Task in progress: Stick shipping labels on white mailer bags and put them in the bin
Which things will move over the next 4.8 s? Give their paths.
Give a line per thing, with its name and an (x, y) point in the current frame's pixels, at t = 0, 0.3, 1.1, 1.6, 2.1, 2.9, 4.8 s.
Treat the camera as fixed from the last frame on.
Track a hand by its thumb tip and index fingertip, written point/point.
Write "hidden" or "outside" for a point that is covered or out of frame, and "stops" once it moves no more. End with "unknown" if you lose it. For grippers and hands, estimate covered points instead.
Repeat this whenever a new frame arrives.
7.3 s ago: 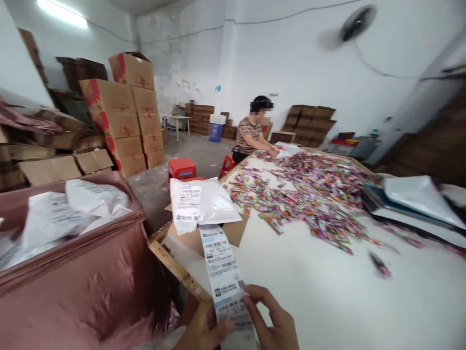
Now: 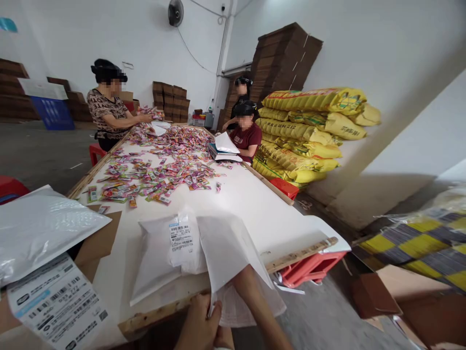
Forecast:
white mailer bag: (233, 262) (231, 259) (229, 255) (232, 257) (236, 260) (231, 258) (211, 242)
left hand: (221, 295)/(221, 307) (216, 288)/(208, 303) (211, 280)/(207, 298) (206, 293)/(199, 310) (196, 291)/(220, 282) (190, 294)/(202, 291) (160, 283)/(162, 274)

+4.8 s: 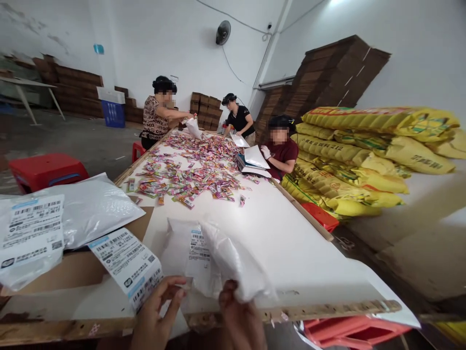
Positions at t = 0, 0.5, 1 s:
strip of shipping labels: (131, 267) (116, 299) (102, 305)
white mailer bag: (234, 262) (213, 260) (214, 272)
left hand: (179, 291)/(181, 281) (141, 314)/(110, 307) (130, 305)/(123, 297)
right hand: (248, 294)/(241, 280) (207, 212)/(206, 210) (189, 226)/(196, 223)

